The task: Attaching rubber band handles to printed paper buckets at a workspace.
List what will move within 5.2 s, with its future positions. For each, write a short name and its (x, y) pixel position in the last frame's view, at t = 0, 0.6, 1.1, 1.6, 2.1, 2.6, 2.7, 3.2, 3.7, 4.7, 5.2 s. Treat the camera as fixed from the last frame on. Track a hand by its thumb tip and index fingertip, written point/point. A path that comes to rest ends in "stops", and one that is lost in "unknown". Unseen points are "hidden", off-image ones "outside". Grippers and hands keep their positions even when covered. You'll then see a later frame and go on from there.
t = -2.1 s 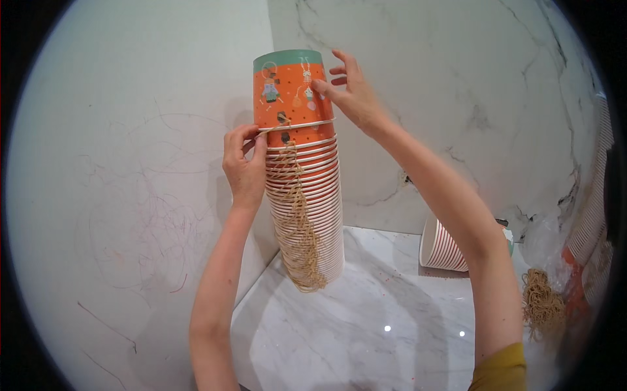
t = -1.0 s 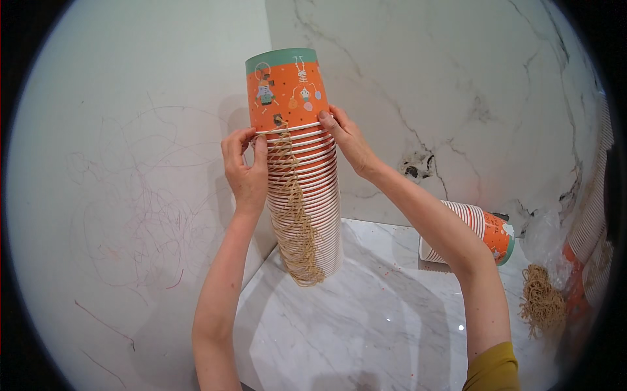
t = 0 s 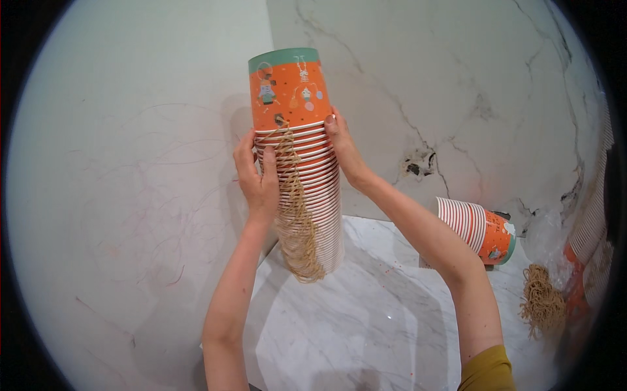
orange printed paper bucket: (499, 239) (499, 239) (499, 239) (499, 239) (499, 239) (497, 238) (496, 238) (497, 238) (543, 212) (455, 299) (429, 286)
left hand: (268, 149)/(254, 133) (367, 283)/(379, 271) unknown
right hand: (332, 116)/(333, 108) (370, 257)/(366, 235) (431, 319)/(424, 297) (449, 289)/(448, 281) (524, 232)/(520, 231) (499, 247)/(498, 245) (497, 249)/(498, 247) (507, 245)/(507, 244) (560, 226)/(558, 224) (461, 328)/(457, 334) (542, 273)/(542, 272)

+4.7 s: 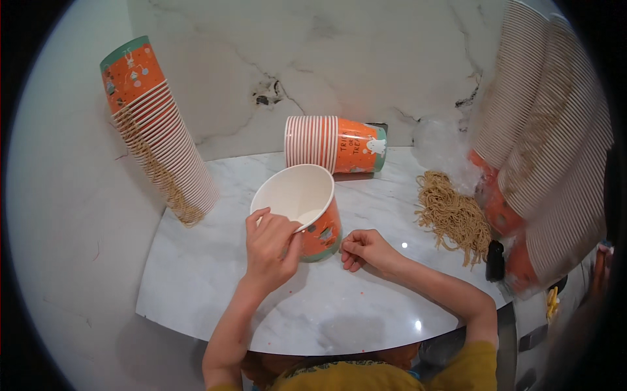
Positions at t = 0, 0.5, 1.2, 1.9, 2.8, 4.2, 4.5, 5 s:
orange printed paper bucket: (300, 211) (278, 204) stops
single strand of tan twine: hidden hidden hidden hidden (432, 190) (403, 201) (400, 204) (385, 221)
left hand: (296, 235)/(299, 230) (285, 231)/(287, 226) (279, 233)/(286, 216) (284, 244)/(295, 226) (290, 245)/(300, 231) (401, 202)/(399, 199) (396, 202)/(396, 209) (349, 239)/(349, 242)
right hand: (344, 243)/(343, 249) (441, 179)/(442, 178) (433, 188)/(437, 184) (434, 187)/(435, 186) (435, 188)/(436, 184) (407, 201)/(406, 197) (404, 202)/(403, 200) (419, 202)/(421, 200)

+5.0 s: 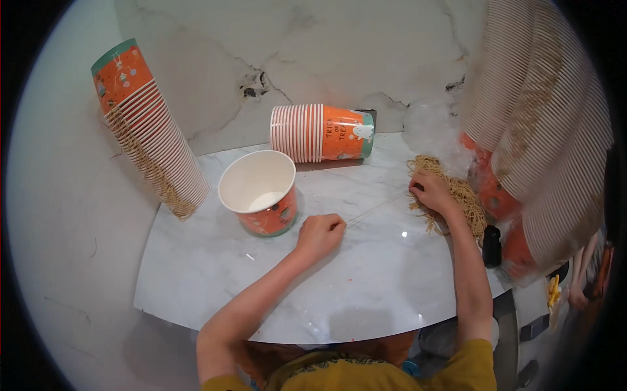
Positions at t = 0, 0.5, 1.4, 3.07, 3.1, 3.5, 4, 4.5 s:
single strand of tan twine: (377, 207) (342, 220) (314, 224) (309, 234) stops
left hand: (341, 226)/(341, 229) (274, 248)/(276, 250) (265, 263)/(269, 270) (263, 255)/(266, 259) (263, 255)/(266, 259) (264, 256)/(269, 261) (266, 259)/(270, 258) (262, 258)/(265, 261)
right hand: (413, 188)/(414, 185) (413, 187)/(414, 183) (264, 280)/(247, 247) (274, 263)/(274, 254) (274, 264)/(273, 255) (277, 261)/(274, 257) (276, 260)/(275, 258) (273, 267)/(271, 258)

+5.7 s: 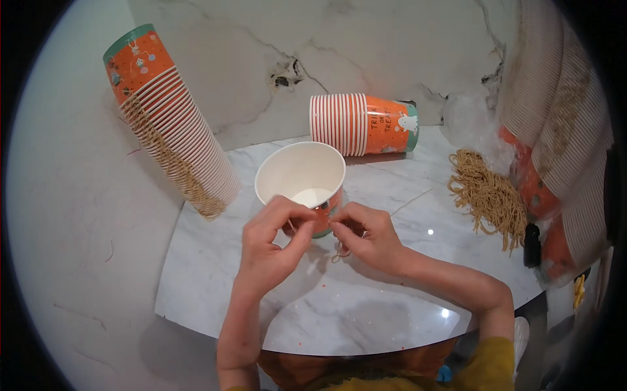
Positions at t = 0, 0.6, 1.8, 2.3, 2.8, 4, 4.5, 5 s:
orange printed paper bucket: (302, 186) (306, 191) (303, 195) (303, 197) (296, 193) (323, 181) (330, 176) (329, 178)
single strand of tan twine: (339, 255) (343, 258) (344, 257) (347, 257) (333, 242) (332, 224) (334, 212) (328, 218)
left hand: (307, 224)/(310, 218) (317, 221)/(320, 210) (321, 211)/(328, 207) (324, 215)/(325, 216) (306, 210)/(303, 209) (299, 210)/(299, 202) (331, 222)/(326, 215) (320, 214)/(320, 214)
right hand: (334, 227)/(336, 226) (335, 219)/(335, 224) (331, 220)/(333, 226) (333, 220)/(337, 228) (328, 236)/(325, 246) (327, 224)/(321, 228) (329, 226)/(326, 231) (335, 219)/(334, 220)

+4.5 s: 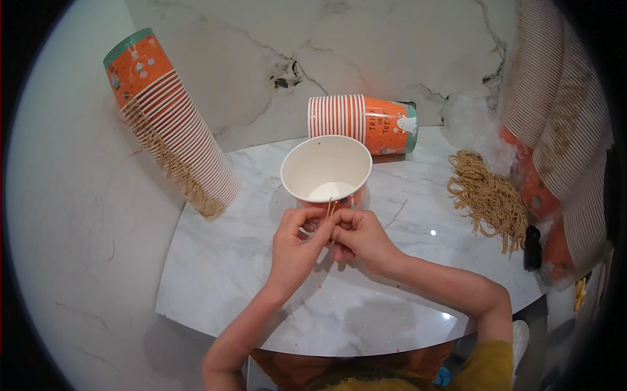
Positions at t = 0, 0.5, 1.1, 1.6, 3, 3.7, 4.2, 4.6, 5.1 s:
orange printed paper bucket: (327, 178) (325, 180) (322, 182) (321, 184) (314, 183) (308, 185) stops
single strand of tan twine: (331, 213) (325, 220) (327, 230) (325, 231) (304, 218) (298, 213) (307, 218) (310, 217) (303, 219)
left hand: (328, 223)/(322, 216) (316, 216)/(317, 216) (317, 222)/(320, 221) (318, 226)/(322, 225) (299, 220)/(298, 218) (297, 221)/(294, 218) (302, 224)/(303, 224) (310, 234)/(309, 231) (301, 223)/(294, 217)
right hand: (325, 228)/(323, 232) (331, 220)/(331, 221) (332, 229)/(329, 223) (331, 232)/(330, 230) (305, 219)/(304, 215) (307, 213)/(305, 212) (319, 217)/(320, 216) (322, 223)/(320, 222) (315, 211)/(310, 202)

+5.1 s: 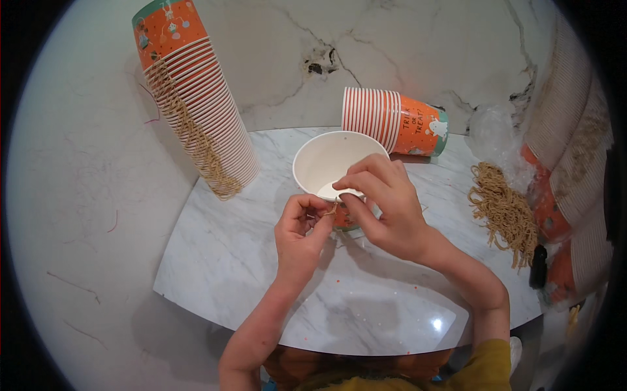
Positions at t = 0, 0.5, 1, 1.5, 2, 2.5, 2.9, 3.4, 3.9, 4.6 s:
single strand of tan twine: (332, 209) (340, 213) (342, 212) (344, 217) stops
left hand: (330, 213)/(323, 205) (337, 218)/(333, 199) (337, 222)/(334, 205) (336, 220)/(334, 208) (336, 218)/(337, 211) (341, 215)/(342, 212) (337, 212)/(339, 213) (333, 210)/(335, 212) stops
right hand: (350, 202)/(346, 191) (350, 221)/(349, 216) (350, 219)/(350, 212) (352, 217)/(348, 216) (352, 218)/(347, 221) (348, 223)/(345, 223) (352, 226)/(348, 227) (357, 218)/(354, 225) (346, 231)/(350, 224) (351, 230)/(350, 228)

